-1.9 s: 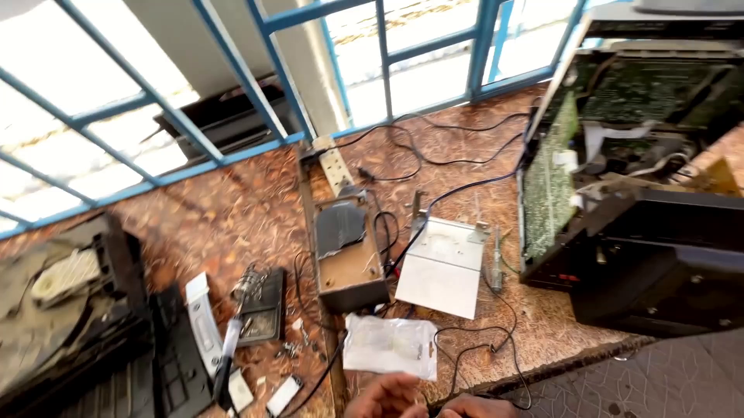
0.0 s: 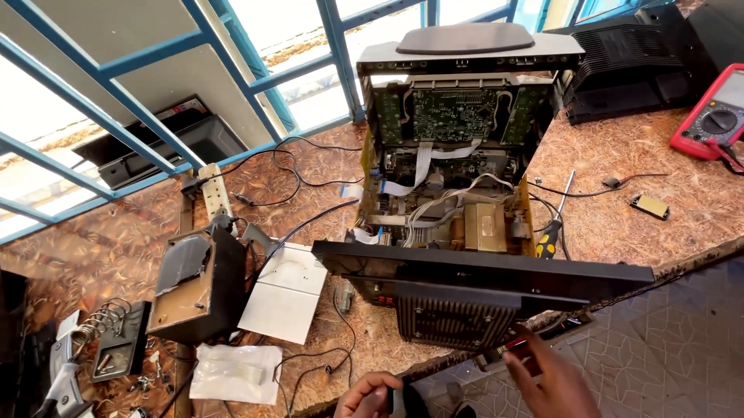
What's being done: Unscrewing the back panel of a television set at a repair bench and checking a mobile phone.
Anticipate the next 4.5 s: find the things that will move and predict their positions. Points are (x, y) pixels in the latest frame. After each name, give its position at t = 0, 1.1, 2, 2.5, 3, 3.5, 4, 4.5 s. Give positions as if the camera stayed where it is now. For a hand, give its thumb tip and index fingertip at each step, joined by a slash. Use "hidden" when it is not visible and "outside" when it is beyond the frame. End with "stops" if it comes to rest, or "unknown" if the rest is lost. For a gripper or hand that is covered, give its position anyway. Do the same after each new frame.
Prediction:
opened black electronics chassis with circuit boards: (463, 197) (448, 206) (427, 212) (436, 210) (459, 186) (458, 163) stops
left hand: (381, 383)/(401, 381) (368, 309)/(375, 304) unknown
right hand: (504, 353)/(514, 327) (527, 330)/(527, 330) (553, 141)/(524, 145) (555, 144)/(525, 152) (561, 143)/(542, 150) (560, 165)/(560, 171) (563, 178)/(556, 183) (579, 166)/(563, 164)

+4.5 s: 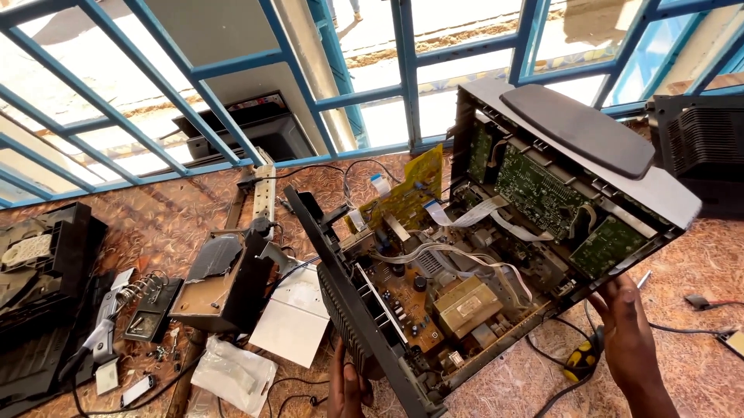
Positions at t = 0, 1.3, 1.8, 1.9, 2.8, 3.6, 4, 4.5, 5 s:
yellow and black screwdriver: (588, 351) (588, 351) (587, 346) (583, 350) (596, 348) (628, 417) (714, 414) (602, 322) (589, 316)
left hand: (348, 365)/(339, 342) (387, 417)/outside (351, 401)/(365, 414) (336, 401)/outside (316, 392)/(333, 408) (292, 353)/(305, 361) (313, 360)/(313, 360) (328, 332)/(343, 353) (356, 359)/(342, 313)
right hand: (629, 288)/(616, 271) (610, 339)/(612, 324) (546, 367)/(552, 332) (548, 360)/(553, 332) (589, 348)/(592, 337) (630, 400)/(587, 385) (705, 380)/(665, 353) (604, 285)/(607, 279) (586, 279)/(579, 288)

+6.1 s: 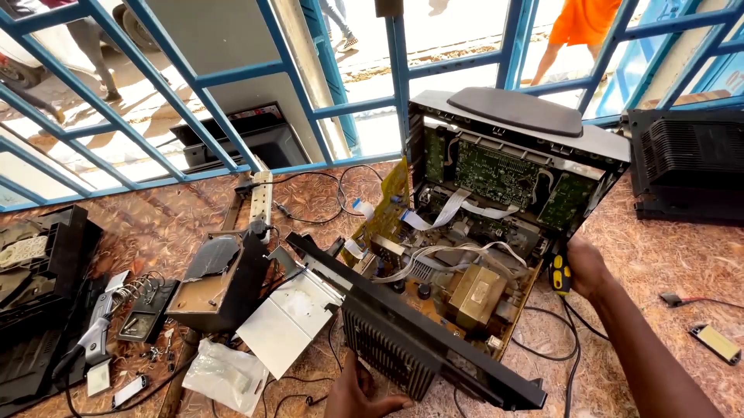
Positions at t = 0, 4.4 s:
opened black electronics chassis with circuit boards: (459, 255) (437, 293)
yellow and black screwdriver: (560, 267) outside
left hand: (411, 399)/(371, 379) (355, 395)/(369, 397)
right hand: (556, 236)/(553, 240) outside

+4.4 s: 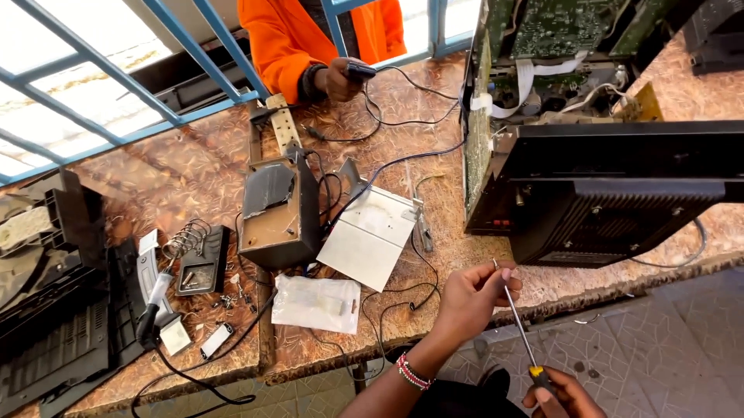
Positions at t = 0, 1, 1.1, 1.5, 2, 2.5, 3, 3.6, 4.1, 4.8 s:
yellow and black screwdriver: (537, 372) (514, 350) (512, 350) (514, 342) (519, 362) (539, 362) (543, 362) (527, 359) (521, 354) (533, 351)
left hand: (509, 270)/(518, 271) (512, 246)/(517, 268) (517, 248)/(516, 272) (514, 249)/(511, 241) (502, 230)/(515, 241) (509, 241)/(510, 245) (503, 245)/(509, 245) (510, 260)/(512, 252) (514, 253)/(512, 243) (378, 143)/(385, 154)
right hand: (539, 386)/(536, 372) (521, 341)/(488, 335) (522, 340)/(489, 333) (510, 341)/(512, 342) (515, 357)/(511, 353) (529, 368)/(532, 363) (534, 368)/(537, 358) (525, 358)/(527, 358) (520, 349)/(517, 350) (530, 347)/(520, 346)

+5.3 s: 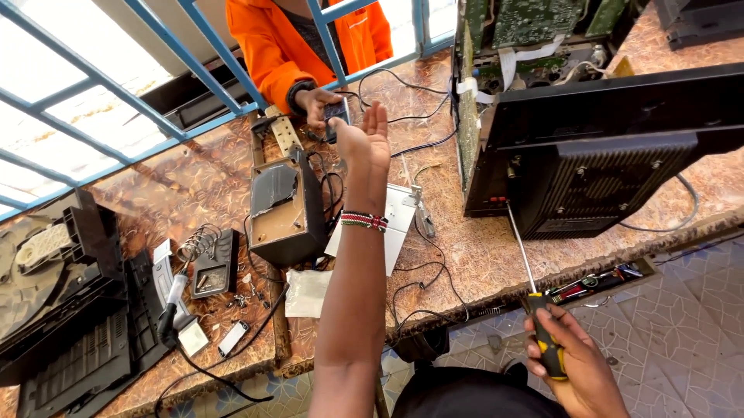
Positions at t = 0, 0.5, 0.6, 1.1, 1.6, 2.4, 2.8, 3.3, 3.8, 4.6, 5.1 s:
opened black electronics chassis with circuit boards: (581, 116) (581, 116) (581, 116) (581, 116) (581, 116) (581, 116) (559, 119) (459, 112) stops
yellow and black screwdriver: (541, 313) (543, 317) (540, 315) (533, 318) (541, 315) (522, 315) (530, 319) (738, 367) outside outside outside
dark keypad mobile phone: (336, 118) (341, 123) (344, 134) (418, 278) (495, 287) (498, 278) (513, 268) (651, 339) outside outside outside
left hand: (330, 120)/(361, 117) (343, 139)/(367, 125) (350, 158)/(363, 140) (433, 265)/(437, 251) (531, 278)/(529, 277) (530, 258)/(526, 266) (541, 254)/(535, 259) (669, 322)/(661, 329) outside outside outside
right hand: (545, 313)/(531, 309) (548, 313)/(537, 313) (553, 309)/(525, 311) (549, 311)/(514, 317) (541, 357)/(559, 333) (542, 355)/(520, 353) (554, 341)/(506, 361) outside/(734, 370) outside outside unknown

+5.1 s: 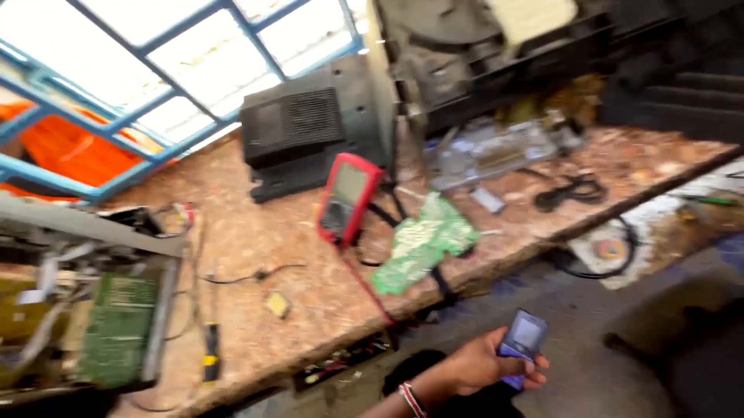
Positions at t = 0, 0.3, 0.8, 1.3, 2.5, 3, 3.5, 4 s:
dark keypad mobile phone: (521, 346) (598, 315) outside outside outside outside outside outside
left hand: (529, 365)/(533, 344) (621, 310)/(616, 313) outside outside outside unknown

